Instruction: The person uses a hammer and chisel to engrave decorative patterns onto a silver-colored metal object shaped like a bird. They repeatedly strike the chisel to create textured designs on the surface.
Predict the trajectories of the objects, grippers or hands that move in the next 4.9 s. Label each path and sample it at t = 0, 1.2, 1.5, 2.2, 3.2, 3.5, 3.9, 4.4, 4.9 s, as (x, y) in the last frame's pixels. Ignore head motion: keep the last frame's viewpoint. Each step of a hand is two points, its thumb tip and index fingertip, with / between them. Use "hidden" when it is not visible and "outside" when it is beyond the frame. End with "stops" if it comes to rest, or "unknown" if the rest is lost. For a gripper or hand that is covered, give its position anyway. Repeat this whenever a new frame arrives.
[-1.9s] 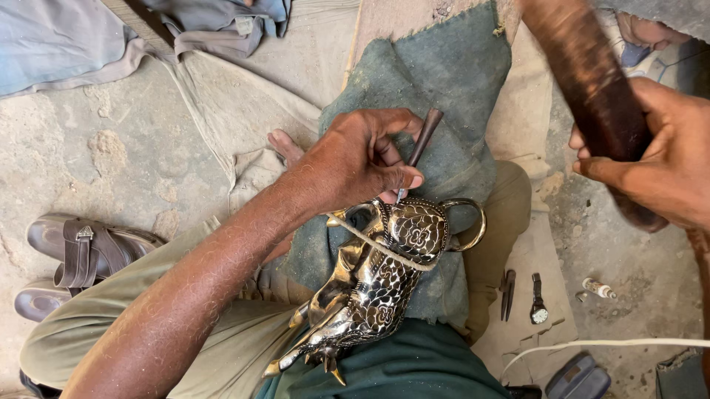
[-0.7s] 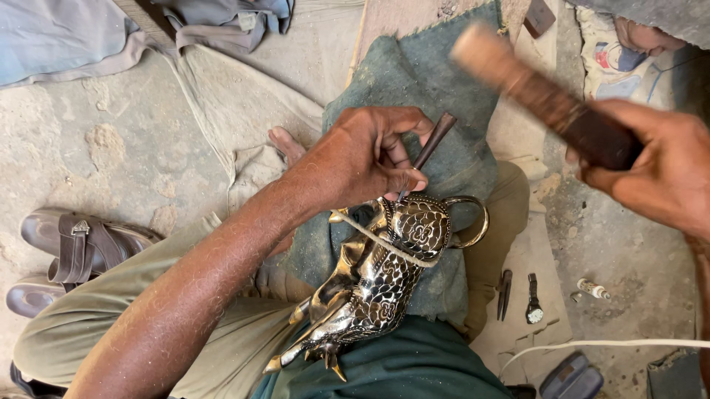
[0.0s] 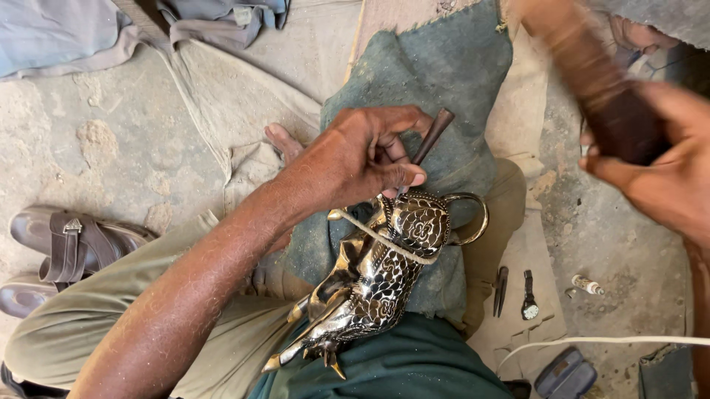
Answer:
wooden mallet stick: (593, 80) (644, 105) (674, 106) (569, 124) (570, 128) (568, 132) (663, 141) (646, 169) (602, 85)
right hand: (593, 157)/(598, 109) (592, 149)/(614, 86) (592, 178)/(595, 127) (572, 199)/(587, 135) (579, 201)/(590, 160) (584, 207)/(601, 165) (575, 200)/(598, 187) (578, 212)/(594, 161) (581, 163)/(592, 132)

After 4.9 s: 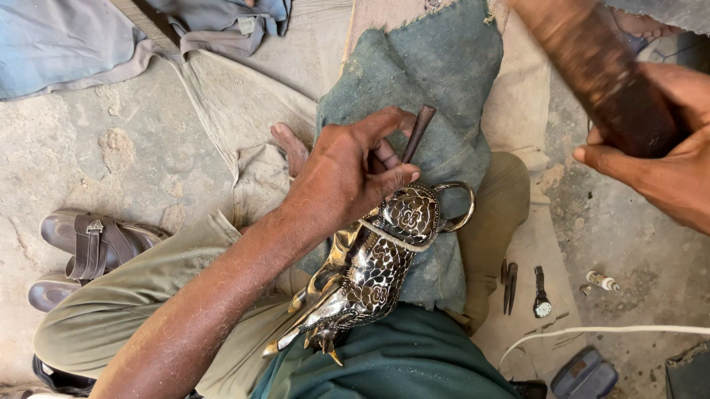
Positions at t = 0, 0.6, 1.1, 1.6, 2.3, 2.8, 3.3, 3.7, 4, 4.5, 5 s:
wooden mallet stick: (599, 72) (643, 85) (558, 87) (560, 105) (660, 173) (658, 83) (649, 100) (543, 103) (673, 90) (653, 131) (651, 108)
small steel chisel: (414, 139) (415, 139) (417, 141) (425, 144) (409, 135) (418, 138) (422, 138) (422, 140) (419, 138) (419, 143) (429, 147)
left hand: (417, 175)/(413, 128) (414, 174)/(418, 120) (413, 177)/(414, 121) (419, 179)/(426, 129) (418, 164)/(408, 123) (416, 176)/(412, 132) (418, 174)/(416, 132) (420, 174)/(422, 124) (417, 174)/(413, 129) (413, 183)/(419, 132) (422, 184)/(430, 130)
right hand: (583, 152)/(592, 120) (594, 138)/(617, 125) (586, 157)/(597, 98) (582, 177)/(589, 120) (617, 138)/(642, 116) (593, 126)/(611, 107) (585, 127)/(599, 101) (581, 161)/(570, 108) (595, 153)/(593, 87) (612, 137)/(642, 61) (587, 169)/(610, 108)

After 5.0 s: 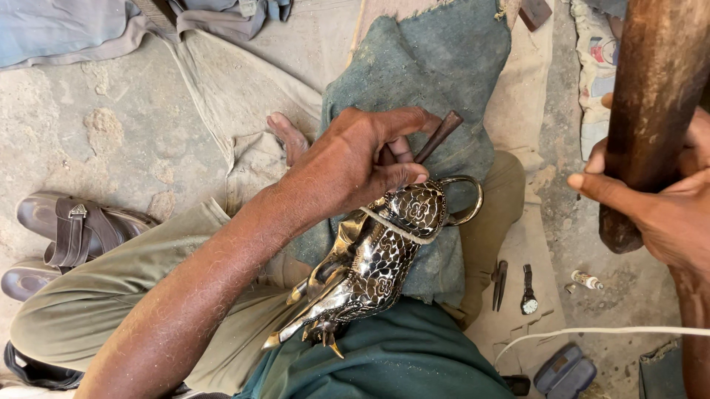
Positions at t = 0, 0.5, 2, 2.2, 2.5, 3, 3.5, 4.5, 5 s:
wooden mallet stick: (649, 111) (659, 134) (556, 138) (554, 152) (571, 132) (659, 109) (668, 93) (493, 199) (487, 197)
small steel chisel: (434, 141) (436, 143) (445, 157) (443, 160) (446, 157) (448, 156) (429, 139) (324, 286) (240, 258)
left hand: (425, 178)/(435, 124) (422, 175)/(433, 130) (432, 192)/(451, 145) (436, 191)/(455, 141) (430, 189)/(451, 147) (431, 187)/(452, 147) (426, 175)/(432, 129) (320, 296)/(318, 277) (251, 266)/(249, 257)
right hand: (584, 169)/(610, 110) (600, 148)/(654, 77) (589, 202)/(585, 171) (592, 204)/(587, 187) (593, 200)/(597, 162) (598, 189)/(614, 161) (612, 169)/(643, 128) (460, 210)/(473, 193) (457, 202)/(466, 187)

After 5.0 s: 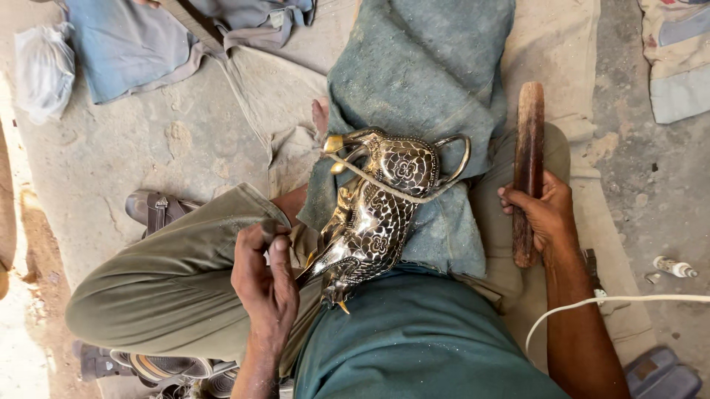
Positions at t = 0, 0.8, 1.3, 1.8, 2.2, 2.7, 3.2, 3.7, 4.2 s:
small steel chisel: (270, 231) (255, 214) (251, 213) (256, 209) (261, 209) (272, 201) (373, 186) (347, 175) (311, 173)
beige rope loop: (386, 188) (392, 187) (392, 215) (391, 218) (378, 241) (391, 212) (409, 197) (399, 195) (392, 193)
left hand: (279, 237)/(278, 230) (266, 223)/(275, 221) (259, 220)/(271, 220) (256, 209)/(266, 205) (270, 215)/(280, 214) (283, 211)/(288, 205) (360, 204)/(376, 180) (380, 229)/(356, 158) (305, 185)/(324, 166)
right hand: (493, 180)/(505, 163) (441, 197)/(448, 177) (421, 234)/(428, 231) (414, 239)/(412, 231) (413, 261)/(399, 259) (461, 165)/(454, 147) (451, 156)/(442, 143) (448, 161)/(440, 140) (447, 157)/(440, 135)

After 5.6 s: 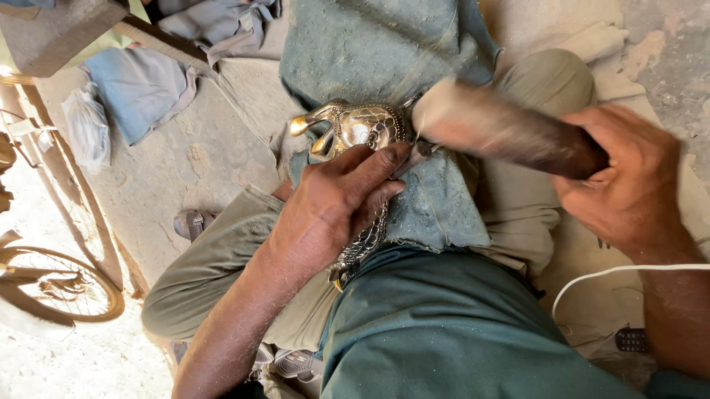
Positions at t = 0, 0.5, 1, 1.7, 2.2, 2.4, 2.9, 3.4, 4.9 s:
wooden mallet stick: (510, 131) (522, 126) (541, 90) (619, 106) (550, 144) (534, 160) (600, 133) (605, 115) (606, 87)
small steel chisel: (410, 155) (415, 161) (362, 166) (439, 142) (445, 140) (437, 150) (448, 144) (447, 140) (431, 121)
left hand: (403, 192)/(410, 144) (405, 193)/(417, 149) (382, 185)/(374, 163) (416, 168)/(437, 129) (415, 168)/(444, 128) (413, 160)/(443, 136) (415, 163)/(445, 127) (418, 162)/(439, 126) (417, 155)/(426, 120)
right hand: (558, 164)/(561, 145) (557, 157)/(570, 121) (532, 151)/(541, 122) (529, 192)/(545, 162) (566, 183)/(587, 156) (576, 180)/(596, 155) (570, 165)/(578, 158) (566, 163)/(583, 153) (574, 147)/(591, 137)

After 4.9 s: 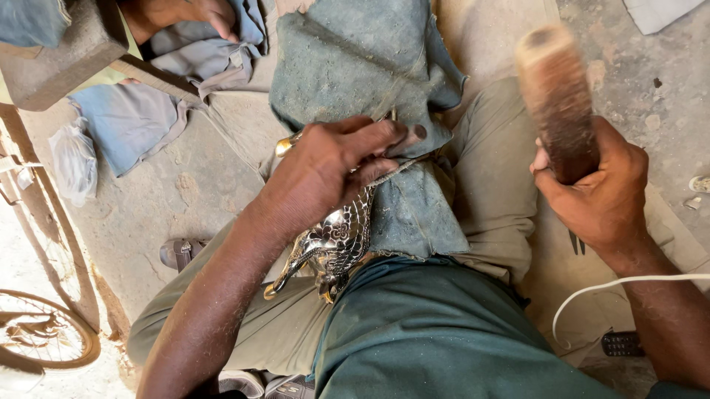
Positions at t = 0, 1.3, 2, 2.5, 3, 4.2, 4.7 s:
wooden mallet stick: (558, 105) (618, 123) (624, 103) (555, 123) (523, 117) (545, 123) (515, 126)
small steel chisel: (408, 137) (416, 143) (420, 144) (417, 149) (412, 140) (408, 147) (407, 147)
right hand: (537, 158)/(551, 149) (537, 145)/(555, 144) (536, 158)/(545, 148) (533, 172)/(537, 143) (541, 160)/(548, 136) (530, 161)/(537, 147) (529, 155)/(539, 146)

